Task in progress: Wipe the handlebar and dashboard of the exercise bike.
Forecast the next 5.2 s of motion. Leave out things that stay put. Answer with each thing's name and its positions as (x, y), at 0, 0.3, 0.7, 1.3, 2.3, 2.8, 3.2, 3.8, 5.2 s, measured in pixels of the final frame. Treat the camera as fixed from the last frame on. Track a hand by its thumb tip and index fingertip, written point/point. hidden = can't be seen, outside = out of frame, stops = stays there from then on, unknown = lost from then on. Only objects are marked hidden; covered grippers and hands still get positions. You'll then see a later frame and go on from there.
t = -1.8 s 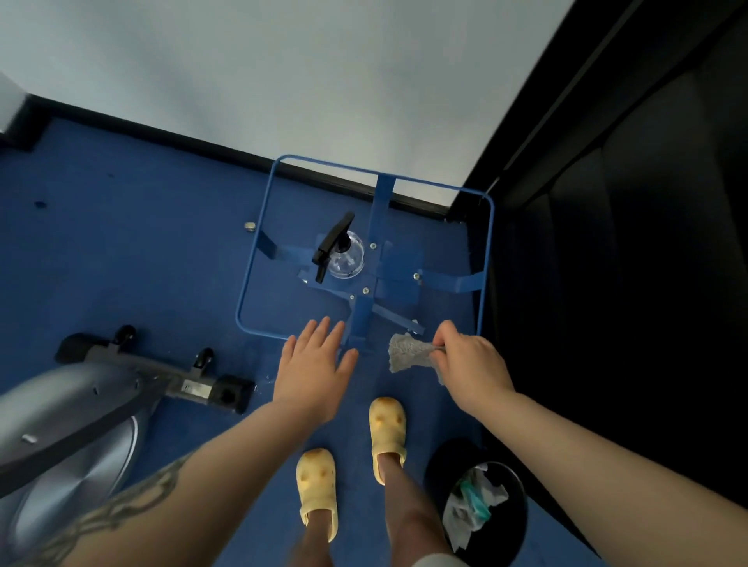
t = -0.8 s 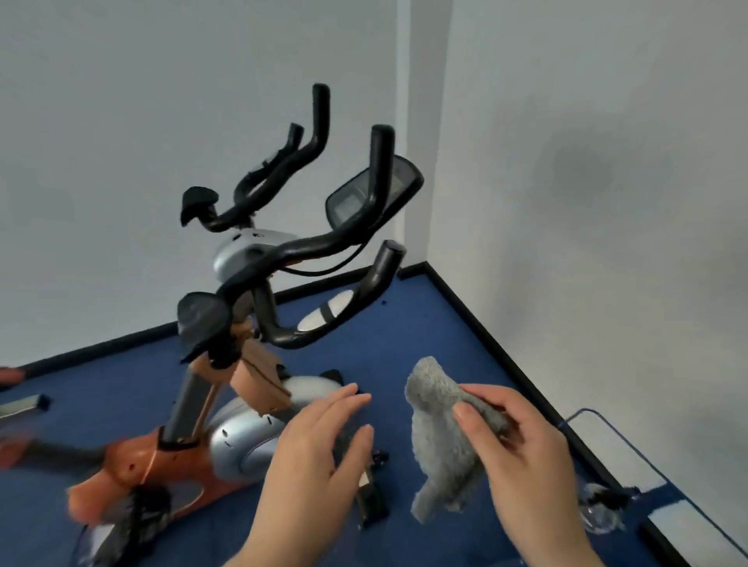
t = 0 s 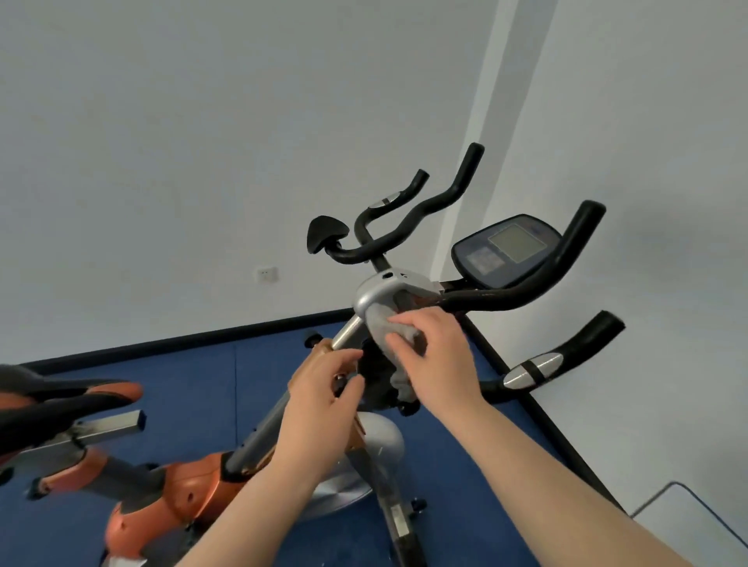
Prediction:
gray rag: (395, 343) (382, 348) (391, 359) (374, 356) (407, 349) (445, 360) (443, 358) (493, 384) (600, 321)
left hand: (360, 376)/(370, 351) (349, 364)/(358, 342) (357, 356)/(369, 332) (343, 348)/(364, 335) (363, 345)/(374, 330) (398, 334)/(404, 327) (396, 333)/(399, 330) (465, 342)/(478, 328) (462, 345)/(468, 352)
right hand: (388, 335)/(392, 323) (378, 352)/(379, 327) (394, 369)/(398, 365) (375, 355)/(377, 344) (401, 359)/(399, 348) (439, 359)/(443, 341) (440, 358)/(453, 360) (516, 383)/(503, 367) (596, 329)/(625, 312)

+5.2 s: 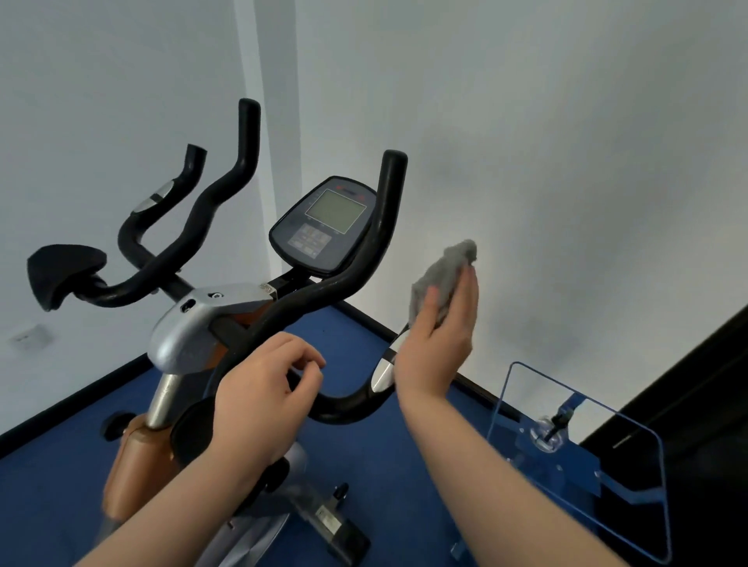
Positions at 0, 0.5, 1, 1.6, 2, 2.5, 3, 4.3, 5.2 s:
gray rag: (439, 281) (317, 401) (283, 390) (201, 362) (215, 351) (281, 296) (348, 259) (400, 186) (378, 210)
left hand: (313, 366)/(323, 373) (221, 377)/(237, 364) (199, 370)/(213, 362) (183, 385)/(188, 375) (183, 384)/(205, 376) (215, 358)/(230, 347) (286, 279)/(297, 274) (304, 299)/(309, 283) (302, 293)/(309, 283)
right hand: (439, 290)/(457, 263) (320, 399)/(308, 376) (265, 348)/(272, 357) (212, 389)/(193, 392) (236, 364)/(208, 369) (299, 304)/(281, 298) (365, 277)/(344, 267) (400, 153)/(390, 148) (370, 177)/(357, 175)

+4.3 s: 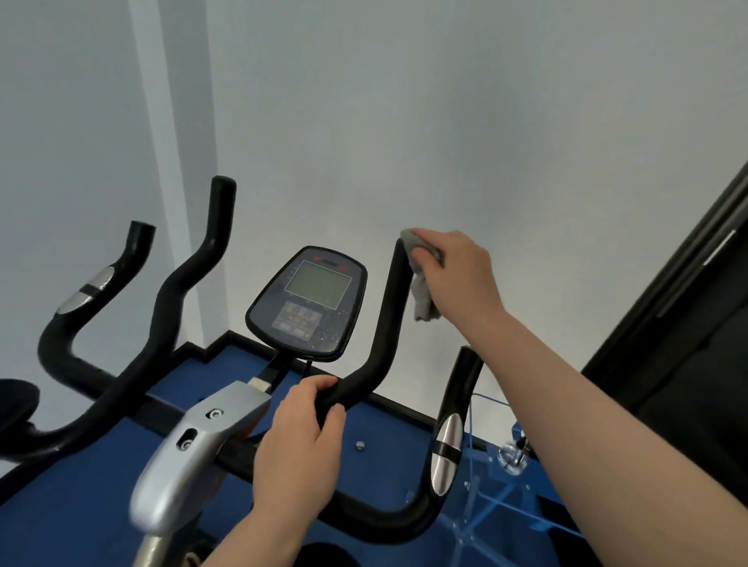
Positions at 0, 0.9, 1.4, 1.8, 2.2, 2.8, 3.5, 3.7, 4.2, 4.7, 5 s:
gray rag: (421, 275) (415, 306) (363, 421) (309, 516) (309, 522) (246, 442) (272, 449) (235, 448) (231, 448) (328, 480) outside
left hand: (339, 405)/(341, 386) (334, 398)/(339, 385) (283, 399)/(287, 376) (254, 517)/(263, 496) (237, 545)/(236, 529) (240, 551)/(252, 534) (241, 553)/(250, 532) (243, 550)/(251, 529) (236, 557)/(251, 538) outside/(258, 551) outside
right hand: (420, 245)/(406, 239) (403, 274)/(389, 272) (345, 369)/(328, 371) (267, 457)/(252, 465) (254, 492)/(238, 496) (220, 471)/(222, 463) (245, 475)/(239, 462) (221, 468)/(220, 459) (217, 463)/(211, 449) (315, 488)/(300, 466) outside

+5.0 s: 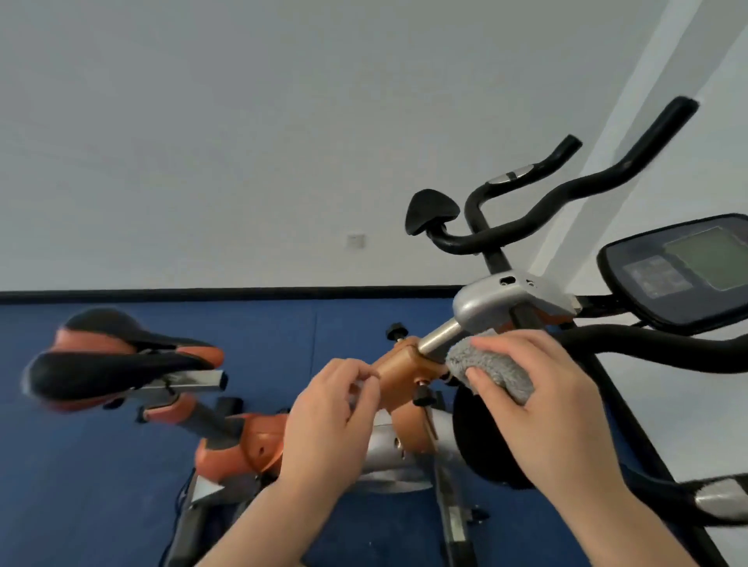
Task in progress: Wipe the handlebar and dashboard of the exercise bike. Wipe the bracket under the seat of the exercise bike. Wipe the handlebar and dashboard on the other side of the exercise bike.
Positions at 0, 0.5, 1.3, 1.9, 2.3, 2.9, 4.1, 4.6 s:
gray rag: (489, 367) (94, 552) outside outside outside (143, 191) (327, 194) (424, 187)
left hand: (375, 382)/(381, 384) outside outside outside outside (128, 171)/(138, 177) (342, 165)/(346, 169) (423, 176)/(434, 182)
right hand: (472, 376)/(471, 346) outside/(66, 533) outside outside outside (142, 194)/(143, 184) (329, 194)/(335, 188) (422, 187)/(437, 182)

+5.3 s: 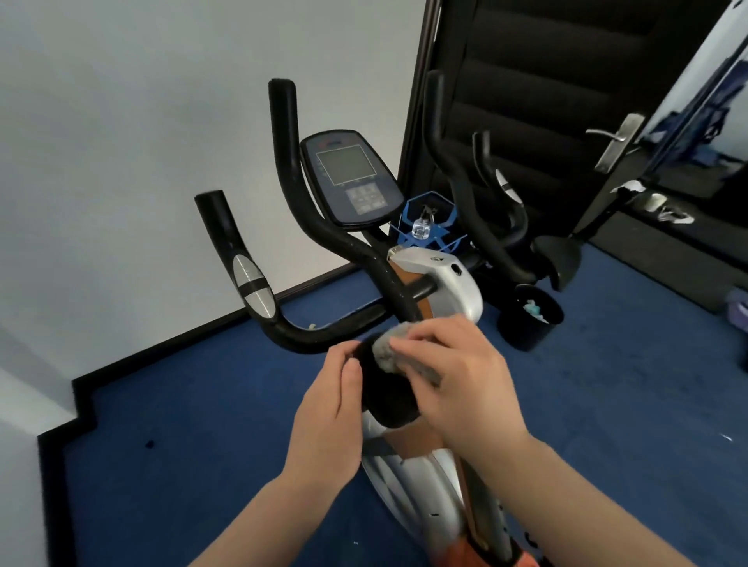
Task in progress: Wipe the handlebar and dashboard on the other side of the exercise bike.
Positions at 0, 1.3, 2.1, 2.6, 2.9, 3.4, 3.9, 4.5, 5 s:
gray rag: (400, 353) (384, 359) (435, 357) (443, 350) (419, 304) (414, 288) (413, 290) (336, 228) (306, 188)
left hand: (351, 357)/(376, 351) (355, 364)/(378, 334) (380, 319)/(398, 308) (379, 325)/(385, 311) (377, 317)/(364, 295) (378, 322)/(371, 306) (358, 296)/(352, 271) (286, 248)/(285, 224) (255, 219)/(251, 188)
right hand: (407, 363)/(391, 351) (378, 360)/(376, 339) (423, 333)/(413, 321) (424, 347)/(422, 330) (397, 309)/(403, 298) (399, 284)/(402, 275) (397, 291)/(401, 279) (318, 230)/(317, 223) (293, 180)/(290, 171)

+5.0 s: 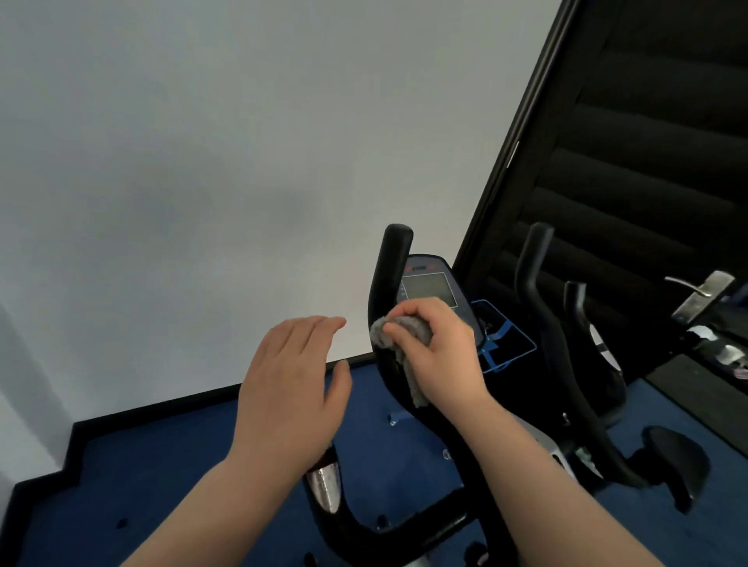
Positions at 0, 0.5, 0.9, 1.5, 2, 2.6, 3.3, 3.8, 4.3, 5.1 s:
gray rag: (401, 340) (407, 324) (416, 228) (411, 334) (376, 240) (361, 325) (471, 440) outside (523, 509) (542, 472)
left hand: (338, 366)/(341, 328) (334, 368)/(338, 335) (333, 345)/(336, 322) (334, 345)/(336, 323) (333, 356)/(330, 324) (332, 364)/(329, 329) (370, 409)/(366, 368) (487, 536)/(486, 485) (488, 549)/(465, 494) outside/(466, 538)
right hand: (388, 326)/(388, 318) (386, 311)/(392, 304) (403, 226)/(397, 207) (402, 300)/(406, 281) (374, 242)/(365, 236) (359, 341)/(350, 347) (450, 448)/(437, 441) outside (525, 494)/(499, 468) (530, 455)/(514, 443)

